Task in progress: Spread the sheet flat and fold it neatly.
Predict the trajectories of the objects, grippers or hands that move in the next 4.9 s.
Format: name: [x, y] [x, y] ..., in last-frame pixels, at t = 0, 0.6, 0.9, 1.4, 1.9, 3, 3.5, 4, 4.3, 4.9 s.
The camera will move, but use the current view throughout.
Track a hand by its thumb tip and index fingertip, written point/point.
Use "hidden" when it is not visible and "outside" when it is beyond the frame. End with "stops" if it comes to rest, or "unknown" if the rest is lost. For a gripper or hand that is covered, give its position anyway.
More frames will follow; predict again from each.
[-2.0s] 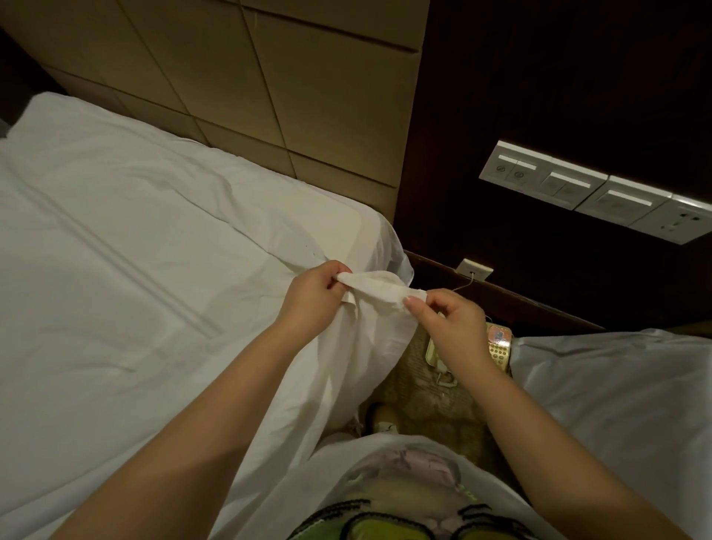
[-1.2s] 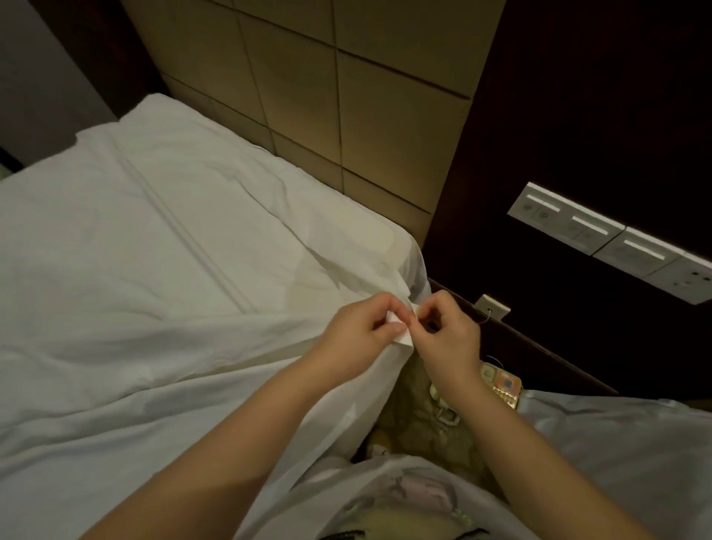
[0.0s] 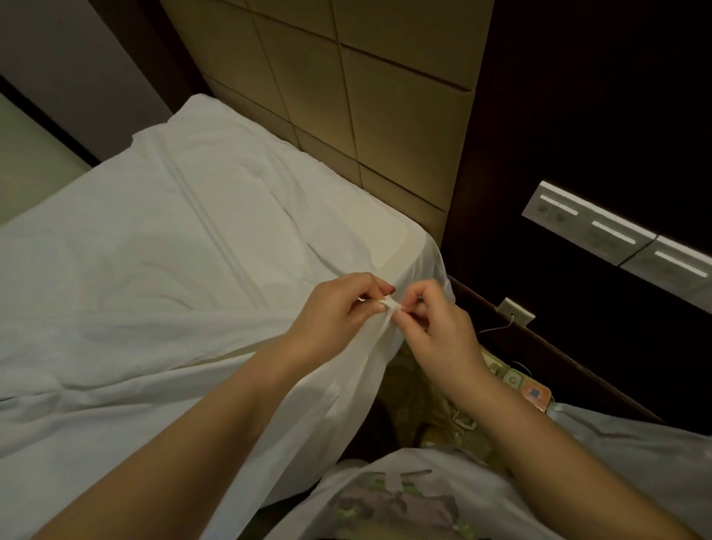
white bed sheet: [189, 317] [189, 303] [171, 297] [124, 313] [97, 338] [97, 332] [101, 330] [163, 373] [215, 355] [304, 322]
left hand: [383, 302]/[384, 308] [374, 290]/[382, 282] [362, 293]/[366, 286] [327, 302]/[318, 305] [306, 319]/[302, 323] [295, 314]/[296, 304] [313, 315]/[315, 297] [277, 344]/[269, 329] [359, 351]/[351, 332] [502, 319]/[495, 289]
right hand: [388, 308]/[401, 309] [389, 292]/[392, 290] [372, 299]/[361, 287] [337, 312]/[324, 303] [312, 326]/[305, 318] [306, 319]/[299, 310] [299, 330]/[307, 328] [468, 312]/[474, 304] [454, 292]/[461, 292] [545, 312]/[557, 310]

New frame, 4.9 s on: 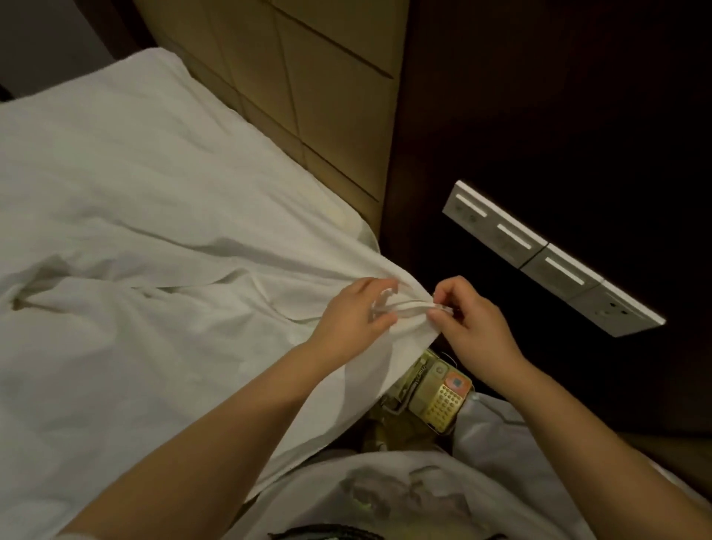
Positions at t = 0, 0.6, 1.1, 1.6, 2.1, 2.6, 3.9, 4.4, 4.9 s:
white bed sheet: [178, 301] [213, 240] [232, 208] [251, 264] [215, 276] [188, 264] [90, 176] [79, 183] [155, 206]
left hand: [394, 312]/[394, 282] [409, 283]/[411, 271] [378, 250]/[390, 254] [364, 250]/[359, 260] [331, 250]/[329, 256] [295, 173]/[293, 183] [141, 74]/[152, 82] [189, 102]/[200, 116] [217, 116]/[226, 129]
right hand: [425, 307]/[430, 306] [413, 275]/[419, 269] [401, 265]/[400, 261] [394, 296]/[392, 262] [377, 271]/[371, 247] [414, 175]/[401, 156] [294, 44]/[269, 27] [176, 83]/[184, 83] [340, 93]/[344, 97]

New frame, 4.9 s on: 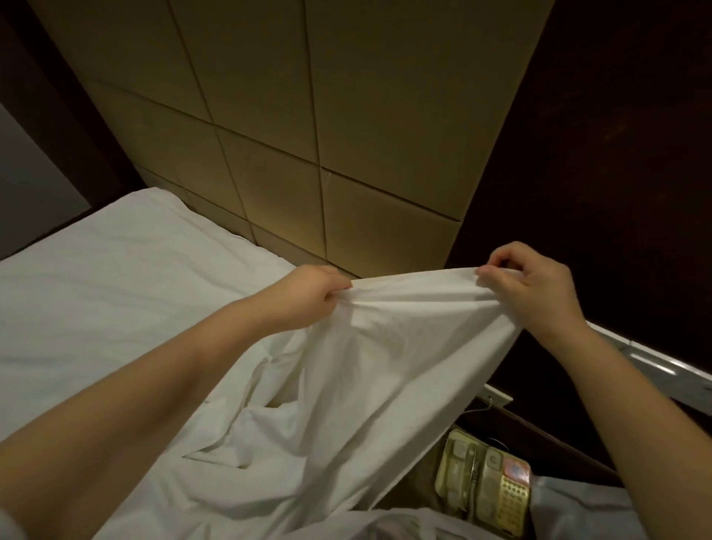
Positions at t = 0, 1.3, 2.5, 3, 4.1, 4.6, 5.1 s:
white bed sheet: [289, 406] [366, 416] [257, 415] [260, 411] [352, 410] [347, 428] [336, 442]
left hand: [330, 291]/[336, 300] [428, 324]/[409, 325] [366, 328]/[362, 334] [314, 322]/[328, 325] [369, 322]/[368, 329] [352, 323]/[351, 333] [345, 317]/[353, 325]
right hand: [475, 265]/[479, 268] [606, 336]/[605, 348] [381, 327]/[393, 334] [470, 335]/[479, 322] [635, 365]/[642, 403] [639, 372]/[638, 407] [624, 371]/[616, 397]

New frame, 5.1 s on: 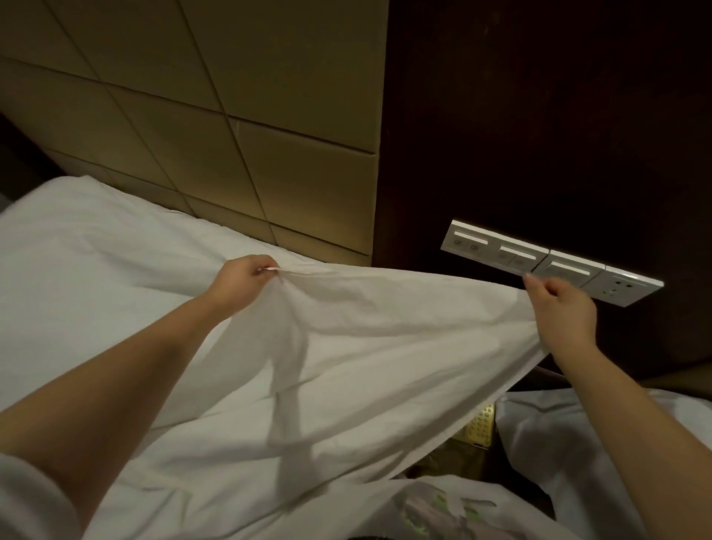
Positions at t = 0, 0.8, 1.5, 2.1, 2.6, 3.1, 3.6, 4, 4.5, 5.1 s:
white bed sheet: [267, 384] [49, 355] [118, 395] [136, 386] [212, 364] [284, 367] [313, 367] [327, 377] [348, 375] [380, 379]
left hand: [269, 268]/[279, 274] [194, 299]/[213, 297] [222, 296]/[231, 298] [200, 293]/[210, 299] [241, 308]/[257, 296] [304, 313]/[319, 318] [335, 296]/[322, 299] [359, 311]/[358, 312] [446, 347]/[437, 347] [496, 348]/[499, 344]
right hand: [527, 273]/[523, 298] [209, 320]/[218, 307] [265, 293]/[267, 298] [277, 283]/[281, 278] [456, 282]/[462, 281] [536, 335]/[544, 339] [535, 341]/[540, 343] [524, 341]/[526, 339] [517, 343]/[517, 341] [516, 340]/[522, 334]

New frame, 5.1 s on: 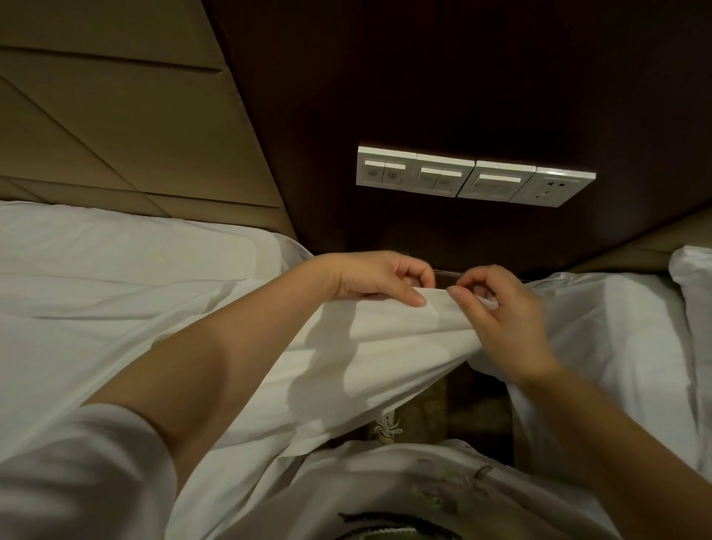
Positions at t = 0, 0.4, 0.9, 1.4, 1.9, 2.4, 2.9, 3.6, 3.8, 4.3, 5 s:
white bed sheet: [300, 379] [290, 385] [242, 390] [132, 443] outside outside outside [57, 432] [53, 425] [43, 422] [35, 428]
left hand: [428, 304]/[430, 299] [395, 320]/[392, 320] [297, 281]/[288, 285] [221, 263]/[228, 261] [150, 285]/[139, 277] [140, 325]/[114, 303] [100, 329]/[110, 315] [148, 287]/[139, 288] [154, 304]/[137, 299] [154, 301]/[114, 303] [119, 318]/[126, 306]
right hand: [448, 290]/[454, 283] [440, 291]/[455, 296] [446, 258]/[459, 269] [303, 226]/[304, 210] [147, 295]/[160, 291] [202, 298]/[212, 290] [219, 311]/[220, 302] [250, 317]/[242, 303] [258, 318]/[253, 304] [230, 334]/[233, 317] [231, 325]/[235, 307]

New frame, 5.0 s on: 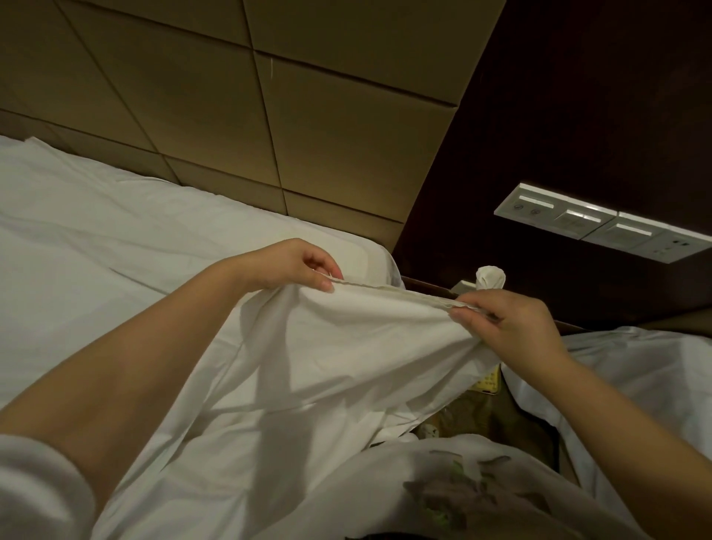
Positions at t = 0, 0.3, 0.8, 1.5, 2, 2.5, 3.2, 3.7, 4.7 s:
white bed sheet: [267, 373] [259, 376] [245, 381] [253, 377] [254, 366] [253, 363] [251, 368] [261, 361] [264, 362]
left hand: [333, 291]/[342, 281] [335, 299]/[333, 289] [335, 307]/[331, 305] [341, 297]/[340, 298] [335, 292]/[322, 292] [331, 286]/[317, 289] [317, 277]/[316, 273] [330, 289]/[327, 285] [265, 208]/[254, 215]
right hand: [453, 311]/[451, 297] [451, 323]/[448, 311] [447, 308]/[444, 301] [447, 305]/[445, 296] [441, 299]/[440, 292] [440, 288]/[438, 288] [435, 291]/[436, 285] [443, 301]/[438, 295] [423, 182]/[422, 181]

